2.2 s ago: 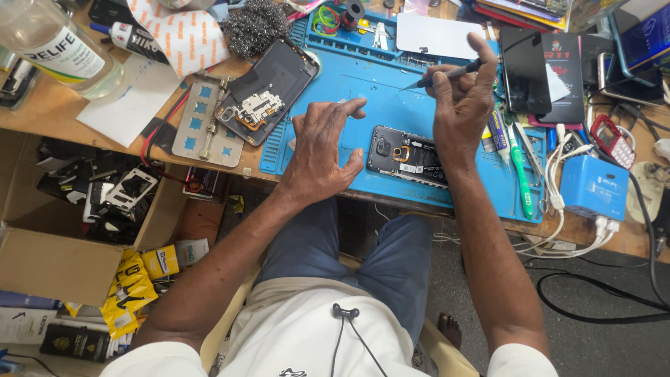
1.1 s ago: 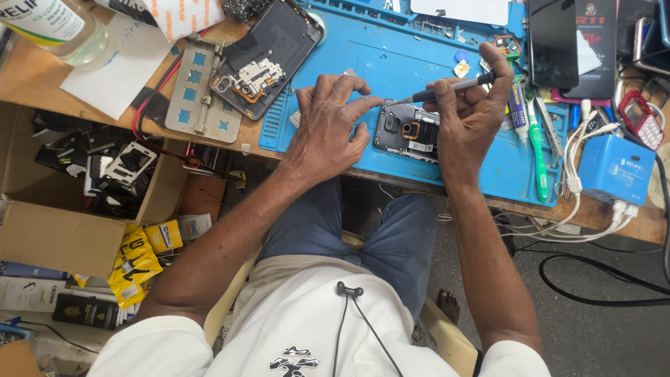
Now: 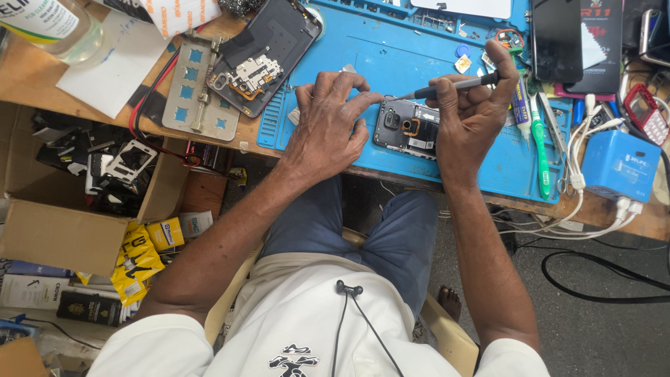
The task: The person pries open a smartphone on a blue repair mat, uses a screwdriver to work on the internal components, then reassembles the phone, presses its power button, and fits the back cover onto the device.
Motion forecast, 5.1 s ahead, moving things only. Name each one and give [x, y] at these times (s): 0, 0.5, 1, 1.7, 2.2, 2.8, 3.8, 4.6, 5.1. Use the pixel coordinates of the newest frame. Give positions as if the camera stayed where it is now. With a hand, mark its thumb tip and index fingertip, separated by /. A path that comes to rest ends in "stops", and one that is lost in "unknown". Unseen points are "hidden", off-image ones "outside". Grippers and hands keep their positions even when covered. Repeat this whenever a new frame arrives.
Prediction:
black and silver precision screwdriver: [446, 89] [441, 89] [443, 88] [446, 88] [442, 85] [412, 73] [410, 62] [458, 26] [434, 24]
left hand: [360, 126]/[378, 100] [359, 124]/[378, 101] [360, 125]/[378, 100] [362, 124]/[378, 99] [372, 138]/[379, 93] [387, 149]/[378, 60] [379, 154]/[386, 136] [375, 131]/[378, 120] [371, 124]/[376, 109]
right hand: [439, 83]/[490, 56] [433, 86]/[483, 56] [437, 85]/[488, 56] [440, 83]/[491, 55] [428, 80]/[474, 50] [394, 75]/[416, 30] [390, 77]/[399, 20] [450, 25]/outside [427, 23]/outside

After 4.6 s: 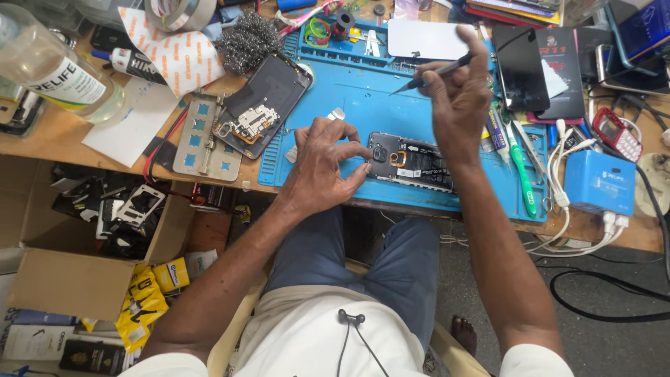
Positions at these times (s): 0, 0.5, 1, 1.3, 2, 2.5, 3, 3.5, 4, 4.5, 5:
black and silver precision screwdriver: [433, 73] [412, 73] [442, 148] [438, 154] [437, 157] [427, 159] [402, 140] [405, 143] [414, 140] [419, 129] [410, 75]
left hand: [366, 169]/[368, 160] [362, 164]/[365, 150] [364, 166]/[365, 147] [364, 166]/[366, 147] [364, 166]/[368, 147] [363, 167]/[368, 148] [375, 186]/[372, 120] [373, 186]/[366, 112] [373, 187]/[366, 112] [372, 186]/[365, 115] [364, 168]/[353, 108]
right hand: [427, 73]/[462, 34] [406, 72]/[434, 29] [441, 146]/[483, 115] [434, 154]/[474, 126] [434, 157]/[473, 130] [424, 162]/[449, 132] [390, 151]/[391, 112] [388, 158]/[383, 115] [390, 144]/[410, 106] [408, 140]/[420, 96] [404, 77]/[432, 37]

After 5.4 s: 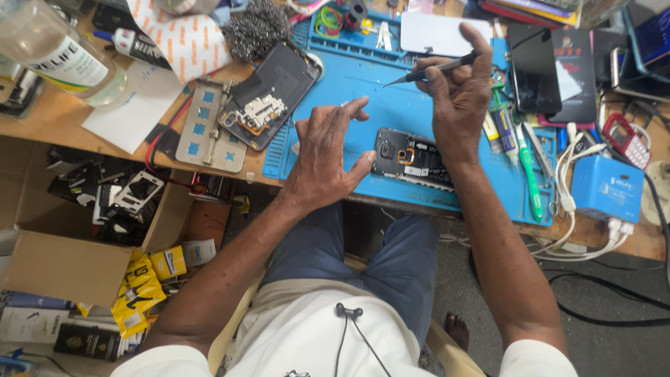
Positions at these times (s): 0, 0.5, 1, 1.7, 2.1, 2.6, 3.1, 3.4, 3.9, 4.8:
black and silver precision screwdriver: [431, 71] [446, 135] [440, 138] [437, 140] [414, 126] [410, 122] [413, 120] [413, 120] [424, 64] [448, 123]
left hand: [371, 162]/[365, 99] [371, 165]/[378, 133] [371, 166]/[377, 134] [376, 173]/[381, 134] [383, 183]/[377, 112] [377, 172]/[366, 97] [360, 158]/[356, 95] [361, 161]/[367, 103] [355, 150]/[357, 96] [360, 162]/[376, 128]
right hand: [427, 68]/[464, 34] [447, 130]/[485, 104] [440, 136]/[477, 112] [438, 139]/[473, 115] [403, 134]/[413, 97] [401, 132]/[399, 90] [400, 123]/[423, 81] [395, 131]/[412, 84] [417, 62]/[449, 25] [448, 118]/[490, 92]

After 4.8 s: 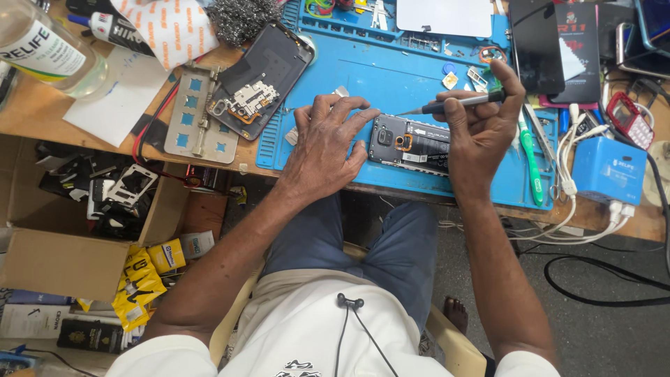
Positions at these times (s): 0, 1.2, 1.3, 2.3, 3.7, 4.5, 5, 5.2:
black and silver precision screwdriver: [449, 105] [443, 103] [445, 104] [413, 83] [413, 83] [394, 76] stops
black smartphone with exposed internals: [417, 146] [417, 146] [417, 146] [417, 146] [417, 146] [419, 128] [454, 48] [482, 50]
left hand: [358, 147]/[374, 112] [362, 149]/[377, 111] [362, 149]/[377, 111] [379, 165]/[379, 116] [379, 164]/[380, 112] [389, 139]/[386, 101] [478, 3]/outside outside
right hand: [448, 100]/[493, 71] [438, 101]/[481, 71] [441, 100]/[481, 72] [390, 85]/[409, 41] [395, 89]/[412, 38] [431, 162]/[431, 123] [450, 72]/[456, 68] [517, 58]/[506, 49]

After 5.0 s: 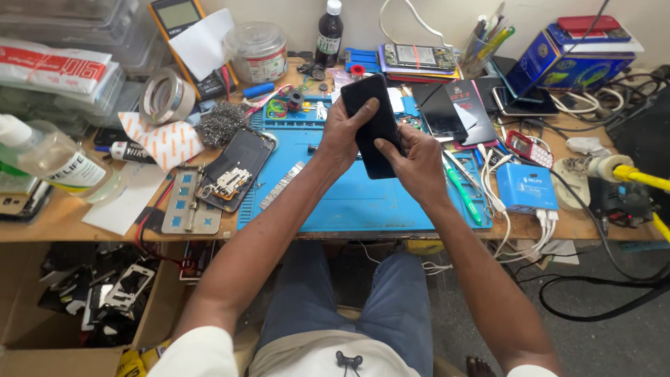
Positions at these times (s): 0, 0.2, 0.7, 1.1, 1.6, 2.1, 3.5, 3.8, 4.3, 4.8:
black smartphone with exposed internals: [374, 127] [390, 125] [389, 146] [392, 150] [394, 153] [392, 156] hidden hidden [323, 157] [346, 150]
left hand: [379, 98]/[380, 87] [392, 92]/[394, 84] [396, 118]/[396, 110] [400, 127]/[401, 116] [403, 129]/[406, 119] [402, 135]/[403, 124] unknown
right hand: [379, 143]/[383, 139] [416, 126]/[409, 121] [410, 148]/[408, 145] [414, 151]/[413, 150] [414, 155]/[412, 153] [414, 160]/[411, 157] [357, 171]/[356, 177] [357, 168]/[353, 165] [359, 161]/[354, 162] [378, 152]/[373, 154]

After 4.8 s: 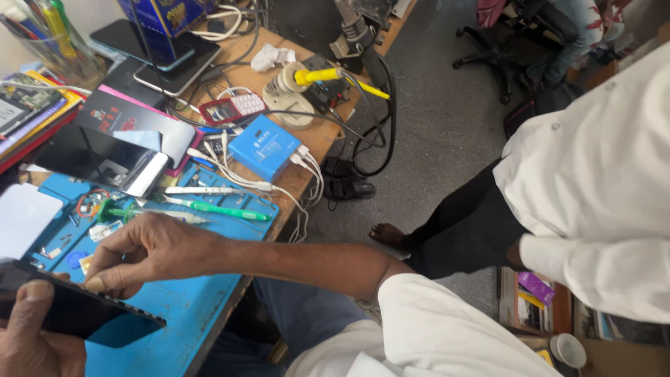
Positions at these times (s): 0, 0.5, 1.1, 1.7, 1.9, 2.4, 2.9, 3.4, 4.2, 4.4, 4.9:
black smartphone with exposed internals: [69, 308] [115, 262] [120, 254] [124, 219] [129, 218] [158, 229] [128, 312] [154, 292] [167, 283] stops
left hand: [41, 292]/[48, 291] [97, 234]/[72, 217] [95, 231]/[82, 214] [21, 228]/[79, 192] [120, 226]/[132, 196] [165, 264]/[147, 212] [77, 345]/[112, 285] outside outside outside outside
right hand: [98, 290]/[98, 292] [144, 240]/[146, 242] [150, 222]/[149, 224] [158, 230]/[140, 212] [165, 226]/[149, 211] [182, 210]/[153, 196] [189, 312]/[165, 287] [201, 274]/[167, 279] [197, 250]/[176, 244] [201, 245]/[183, 235] [196, 246]/[179, 236]

